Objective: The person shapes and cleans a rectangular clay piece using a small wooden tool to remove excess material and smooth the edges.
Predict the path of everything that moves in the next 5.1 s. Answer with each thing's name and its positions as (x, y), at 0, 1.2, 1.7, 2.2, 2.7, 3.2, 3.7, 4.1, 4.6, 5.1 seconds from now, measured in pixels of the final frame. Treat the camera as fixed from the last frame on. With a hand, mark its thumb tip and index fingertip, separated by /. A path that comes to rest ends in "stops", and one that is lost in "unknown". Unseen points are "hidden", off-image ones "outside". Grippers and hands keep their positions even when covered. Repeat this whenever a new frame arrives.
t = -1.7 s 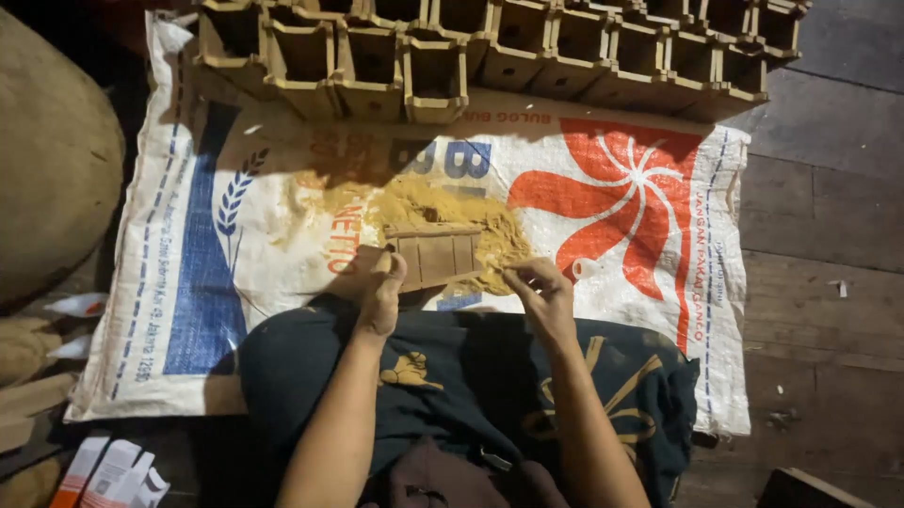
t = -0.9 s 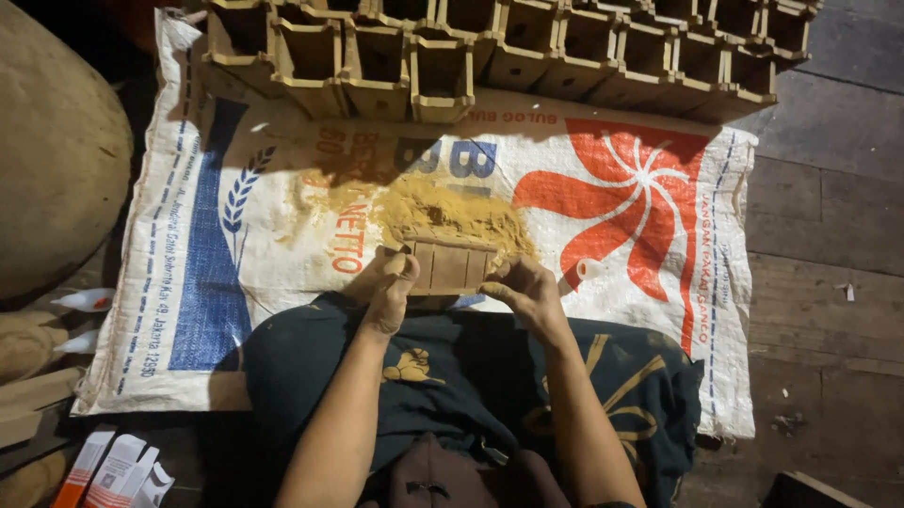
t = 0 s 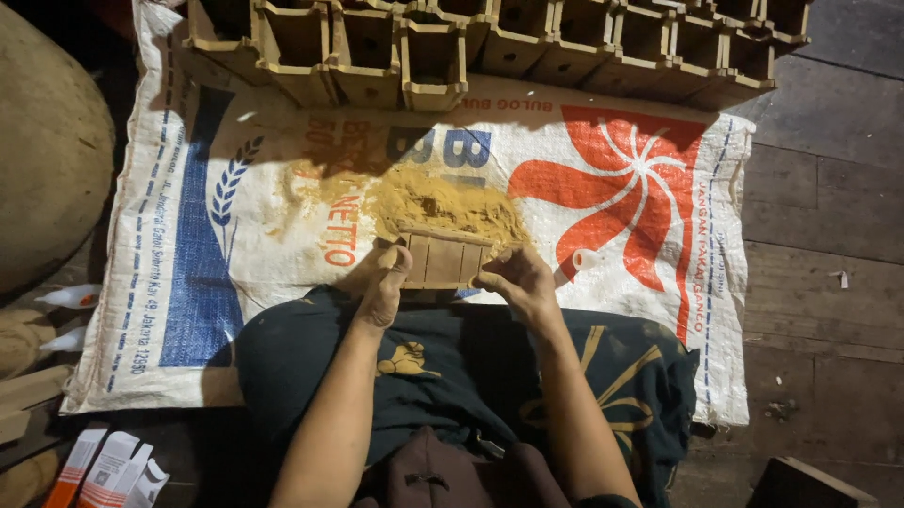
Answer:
small grooved wooden box: (442, 258) (447, 262) (442, 255) (439, 249) (449, 258) (448, 258) (449, 254) (440, 239) (439, 237) (447, 238)
left hand: (401, 256)/(412, 249) (408, 251)/(416, 247) (391, 253)/(397, 239) (402, 248)/(407, 230) (406, 256)/(415, 246) (405, 244)/(421, 232) (407, 252)/(422, 247) (415, 228)/(408, 213) (406, 233)/(411, 216) (412, 228)/(430, 207)
right hand: (472, 279)/(493, 258) (464, 286)/(507, 240) (501, 253)/(507, 260) (484, 271)/(488, 267) (472, 275)/(491, 260) (469, 289)/(497, 255) (482, 255)/(505, 242) (500, 265)/(506, 265) (440, 281)/(450, 258) (430, 287)/(444, 260)

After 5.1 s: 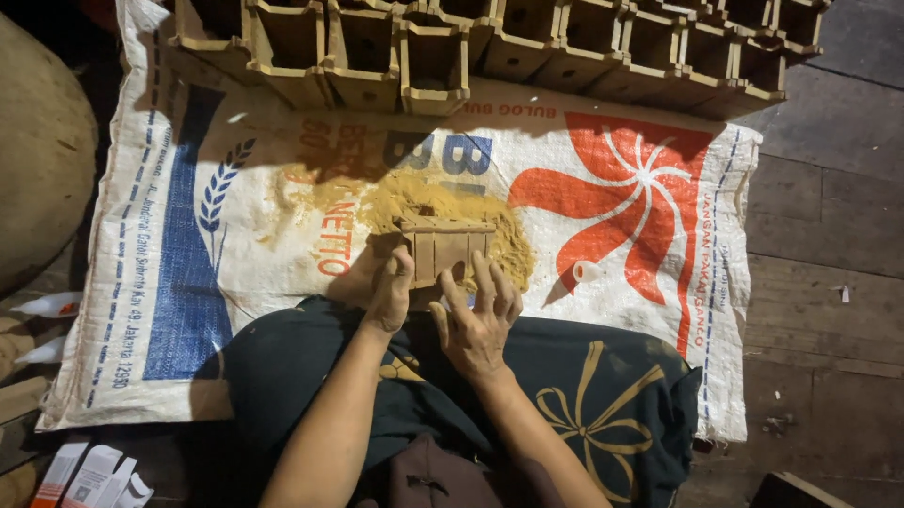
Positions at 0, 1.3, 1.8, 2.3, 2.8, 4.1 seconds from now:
left hand: (409, 241)/(427, 216) (394, 240)/(408, 221) (399, 235)/(421, 207) (402, 236)/(425, 211) (392, 248)/(406, 230) (404, 247)/(433, 224)
right hand: (427, 301)/(442, 273) (500, 271)/(504, 280) (417, 296)/(427, 270) (421, 305)/(431, 275) (488, 292)/(495, 280) (423, 306)/(434, 275)

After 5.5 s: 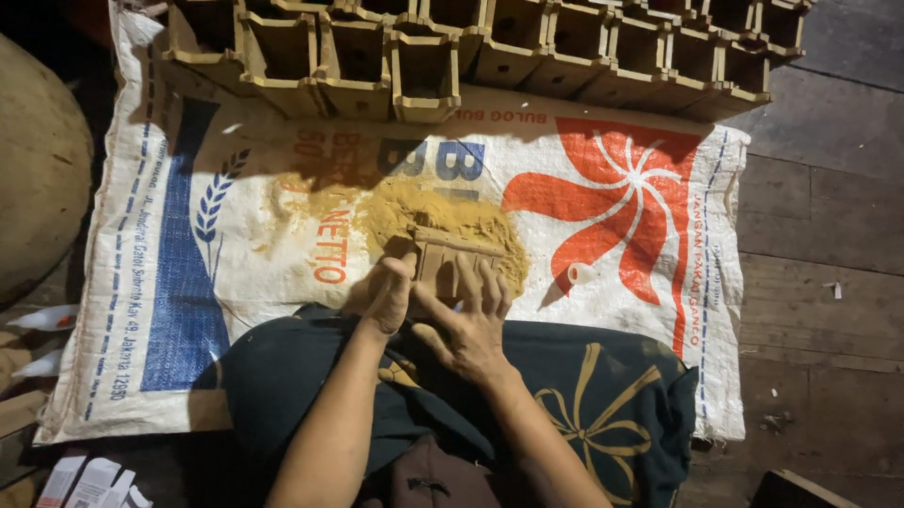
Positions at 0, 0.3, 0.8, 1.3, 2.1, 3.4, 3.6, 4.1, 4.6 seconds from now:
left hand: (398, 259)/(426, 239) (378, 261)/(406, 245) (389, 259)/(415, 239) (388, 249)/(427, 222) (396, 263)/(417, 244) (383, 259)/(416, 266) (392, 260)/(411, 244) (387, 254)/(418, 240) (395, 251)/(433, 229)
right hand: (410, 327)/(416, 289) (440, 319)/(442, 291) (421, 317)/(428, 278) (437, 311)/(444, 275) (434, 310)/(446, 272) (488, 296)/(492, 291) (476, 301)/(484, 294) (484, 301)/(499, 277) (486, 291)/(503, 271)

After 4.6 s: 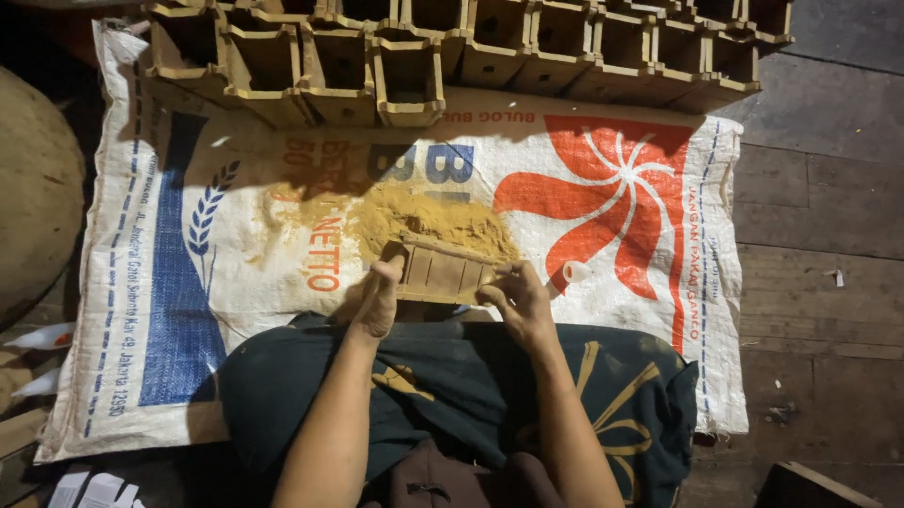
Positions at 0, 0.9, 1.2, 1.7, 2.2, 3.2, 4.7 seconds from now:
left hand: (383, 254)/(423, 230) (381, 265)/(403, 246) (385, 258)/(416, 239) (388, 262)/(416, 239) (385, 265)/(410, 242) (380, 260)/(400, 249) (386, 259)/(400, 239)
right hand: (478, 290)/(494, 269) (466, 302)/(470, 292) (470, 298)/(490, 281) (469, 286)/(488, 272) (490, 274)/(503, 267) (468, 305)/(487, 278) (475, 293)/(478, 292)

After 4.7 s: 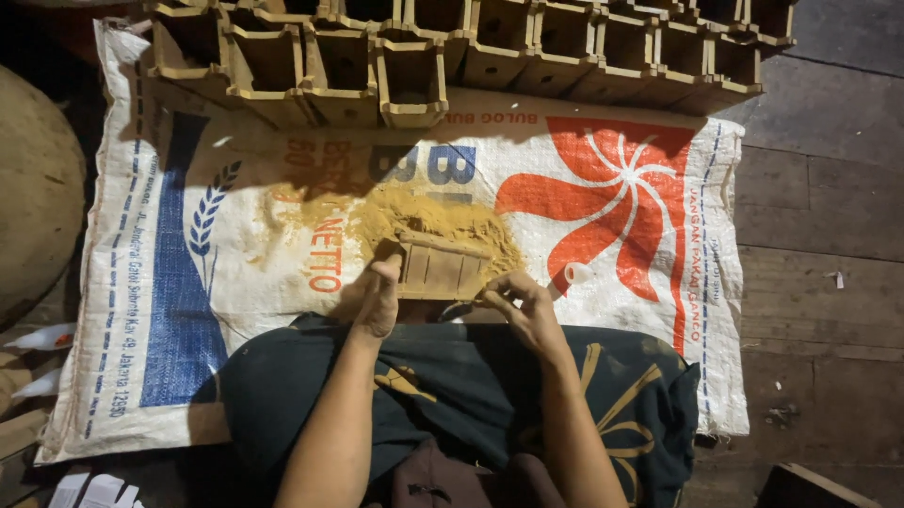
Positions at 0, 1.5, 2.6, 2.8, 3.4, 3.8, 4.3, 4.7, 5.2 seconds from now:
small grooved wooden box: (442, 268) (433, 259) (432, 253) (434, 252) (439, 257) stops
small white glue bottle: (576, 274) (576, 282) (431, 307) (431, 306) (424, 313) (422, 315) (423, 316) (425, 317) (432, 313)
left hand: (387, 260)/(400, 240) (382, 244)/(421, 228) (358, 256)/(394, 237) (359, 259)/(394, 242) (359, 255)/(404, 233) (360, 258)/(404, 233) (361, 266)/(400, 246) (363, 262)/(406, 240) (360, 252)/(407, 229)
right hand: (475, 294)/(478, 293) (553, 279)/(594, 285) (434, 320)/(440, 303) (436, 319)/(441, 304) (432, 323)/(433, 310) (432, 325)/(431, 311) (432, 325)/(429, 312) (433, 327)/(431, 313) (443, 327)/(439, 311)

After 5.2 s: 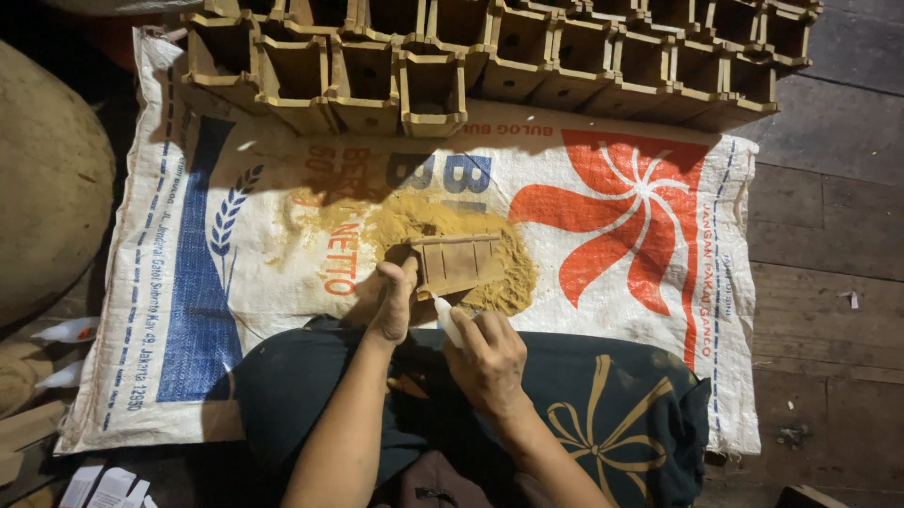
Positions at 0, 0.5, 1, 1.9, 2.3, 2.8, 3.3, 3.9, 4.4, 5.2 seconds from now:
small white glue bottle: (448, 317) (456, 315) (465, 312) (478, 309) (485, 307) (491, 306) (498, 305) (506, 304) (512, 300) (493, 304)
left hand: (378, 256)/(424, 235) (383, 265)/(417, 249) (378, 263)/(421, 240) (376, 270)/(411, 251) (375, 266)/(413, 250) (373, 261)/(420, 239) (374, 274)/(413, 251) stops
right hand: (457, 332)/(454, 316) (463, 326)/(462, 313) (468, 321)/(472, 312) (481, 315)/(485, 310) (487, 312)/(492, 309) (493, 312)/(499, 307) (499, 313)/(504, 304) (509, 310)/(511, 300) (513, 308)/(518, 301) (495, 311)/(500, 304)

